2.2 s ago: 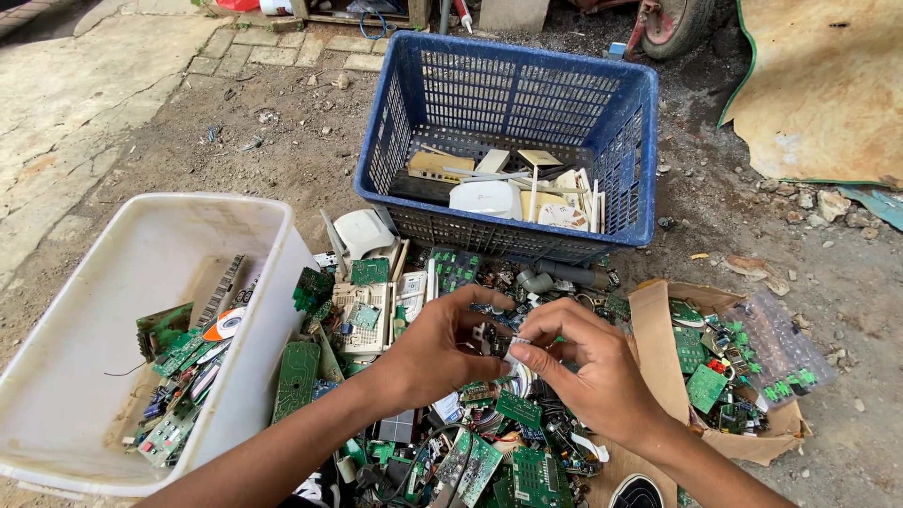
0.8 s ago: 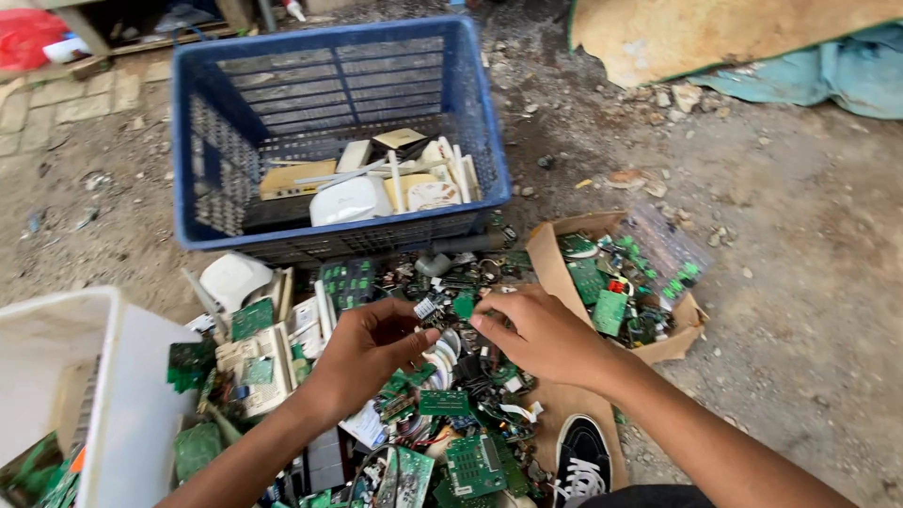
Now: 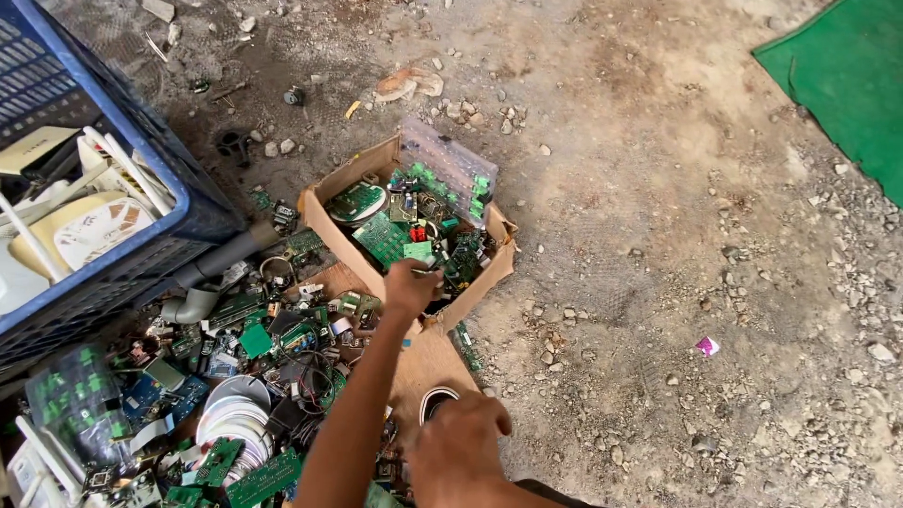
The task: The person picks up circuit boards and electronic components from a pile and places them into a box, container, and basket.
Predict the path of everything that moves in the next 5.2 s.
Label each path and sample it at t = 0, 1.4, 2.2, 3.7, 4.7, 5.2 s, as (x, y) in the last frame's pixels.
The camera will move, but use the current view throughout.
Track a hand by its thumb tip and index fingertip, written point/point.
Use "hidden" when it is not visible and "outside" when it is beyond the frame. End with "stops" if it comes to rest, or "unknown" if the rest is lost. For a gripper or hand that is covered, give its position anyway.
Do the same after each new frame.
flat green circuit board with central metal socket: hidden hidden (209, 479) (180, 488) hidden hidden
left hand: (442, 273)/(432, 270) outside outside (281, 494)/(265, 490) outside outside
right hand: (431, 455)/(445, 440) outside outside outside outside outside

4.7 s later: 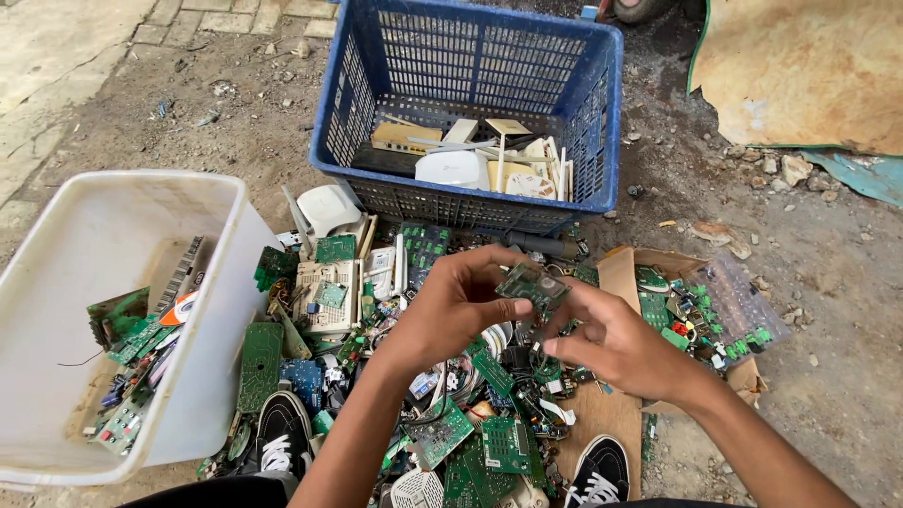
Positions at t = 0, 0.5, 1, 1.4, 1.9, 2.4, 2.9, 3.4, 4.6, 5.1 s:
small dark green circuit board with metal ports: (532, 291) (528, 319) (523, 319) (508, 309) (508, 319) (518, 309) (493, 308) (506, 299) (663, 347) (720, 323)
left hand: (530, 310)/(535, 266) (515, 325)/(517, 286) (512, 334)/(500, 308) (496, 326)/(478, 296) (494, 310)/(507, 312) (510, 321)/(509, 281) (466, 297)/(472, 294) (509, 310)/(489, 300) (683, 357)/(657, 341) (734, 327)/(719, 318)
right hand: (554, 352)/(531, 297) (541, 316)/(521, 292) (560, 321)/(528, 297) (534, 315)/(520, 298) (526, 329)/(510, 282) (532, 305)/(520, 318) (511, 366)/(502, 293) (532, 299)/(528, 328) (653, 416)/(652, 416) (677, 446)/(664, 423)

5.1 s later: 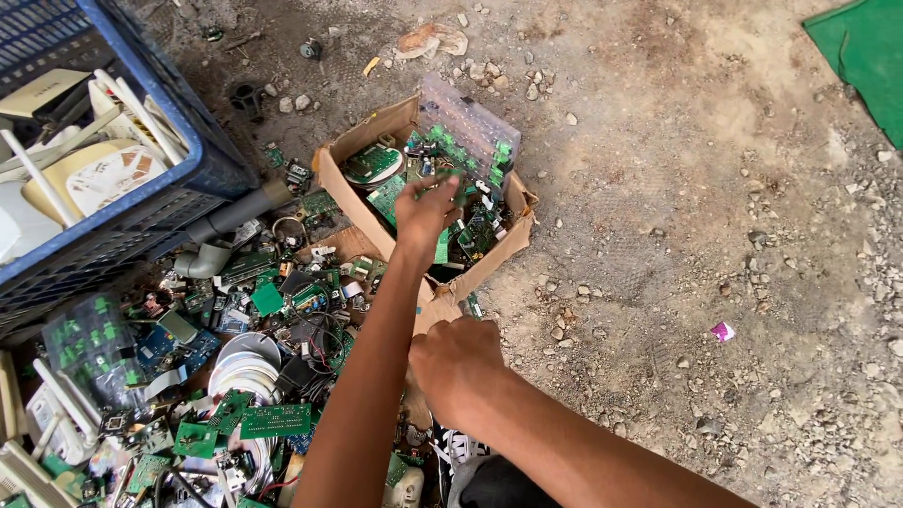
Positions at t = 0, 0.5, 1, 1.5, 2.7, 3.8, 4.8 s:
long green circuit board with connector strip: (277, 421) (277, 421) (277, 421) (277, 421) (126, 482) outside outside
left hand: (454, 179)/(439, 177) (431, 239)/(432, 235) (216, 444)/(230, 431) (264, 444)/(257, 406) outside outside outside
right hand: (449, 395)/(432, 370) (424, 366)/(415, 361) (257, 433)/(269, 403) (179, 475)/(179, 441) outside outside outside

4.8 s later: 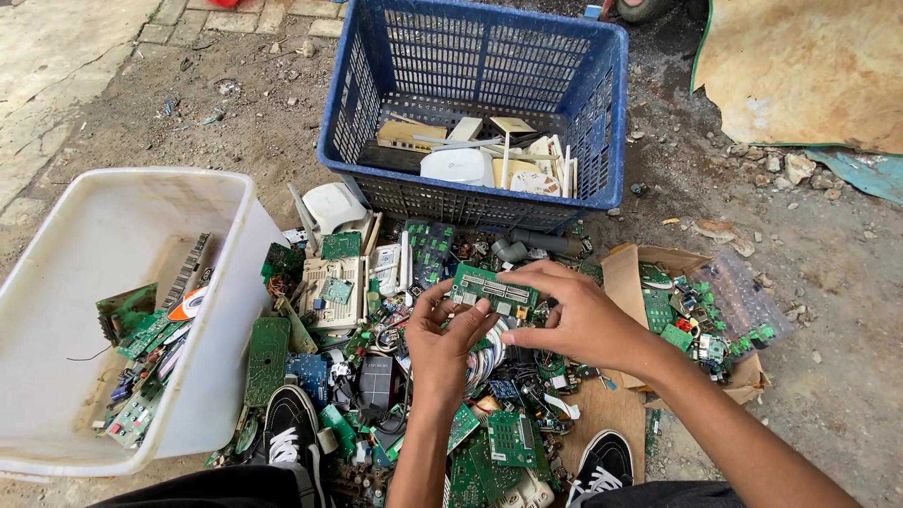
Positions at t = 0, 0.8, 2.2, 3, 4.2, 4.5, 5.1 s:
long green circuit board with connector strip: (494, 294) (504, 312) (657, 345) (711, 359) hidden hidden hidden
left hand: (488, 303)/(460, 283) (464, 291)/(473, 360) (652, 353)/(653, 340) (662, 375)/(700, 363) (399, 380)/(403, 384) (385, 397)/(392, 392) (357, 393)/(363, 386)
right hand: (505, 337)/(498, 275) (524, 293)/(519, 283) (642, 440)/(633, 433) (652, 434)/(648, 440) (538, 326)/(527, 315) (530, 348)/(534, 344) (458, 345)/(459, 335)

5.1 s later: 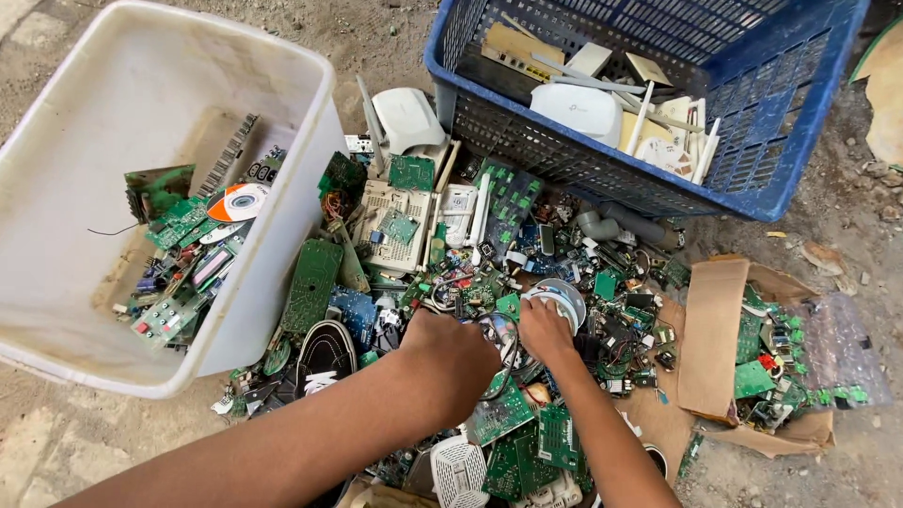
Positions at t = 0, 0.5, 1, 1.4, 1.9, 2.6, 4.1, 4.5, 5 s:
flat green circuit board with central metal socket: (509, 305) (537, 290) (705, 418) (742, 451) (758, 463) (800, 460) (771, 427) (769, 427) (727, 397)
left hand: (454, 394)/(457, 381) (464, 338)/(474, 312) (651, 420)/(701, 341) (711, 503)/(736, 440) (727, 505)/(726, 451) (750, 496)/(790, 393) (725, 411)/(659, 416) (731, 469)/(696, 337) (691, 426)/(673, 332)
right hand: (525, 321)/(526, 308) (549, 301)/(545, 287) (674, 422)/(655, 367) (691, 450)/(676, 385) (684, 463)/(694, 402) (756, 424)/(751, 346) (757, 412)/(747, 443) (764, 432)/(760, 416) (725, 398)/(719, 389)

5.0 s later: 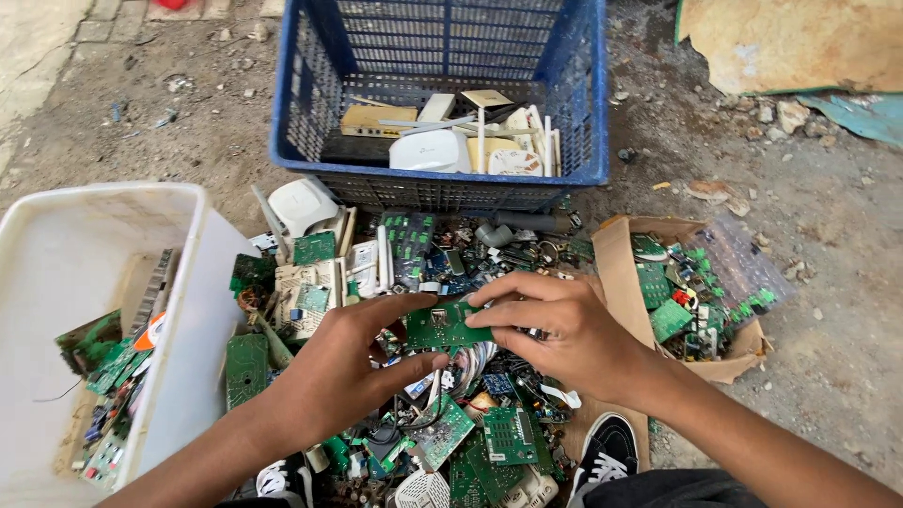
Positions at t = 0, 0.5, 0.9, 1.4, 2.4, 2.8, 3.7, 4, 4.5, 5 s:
flat green circuit board with central metal socket: (449, 326) (604, 291) (673, 310) hidden hidden hidden hidden hidden hidden hidden
small green circuit board with solder dots: hidden hidden (481, 326) hidden hidden hidden (424, 335) (399, 331) stops
left hand: (448, 360)/(442, 294) (585, 301)/(577, 302) (630, 360)/(628, 358) (569, 332)/(577, 344) (475, 333)/(462, 324) (468, 333)/(472, 315) (406, 360)/(435, 342) (390, 313)/(421, 307) (400, 349)/(422, 304) (406, 347)/(421, 299)
right hand: (489, 330)/(468, 324) (629, 295)/(624, 286) (687, 323)/(682, 321) (621, 287)/(607, 285) (576, 342)/(563, 328) (567, 327)/(555, 306) (451, 352)/(448, 341) (451, 345)/(442, 307) (454, 353)/(430, 283) (430, 358)/(418, 281)

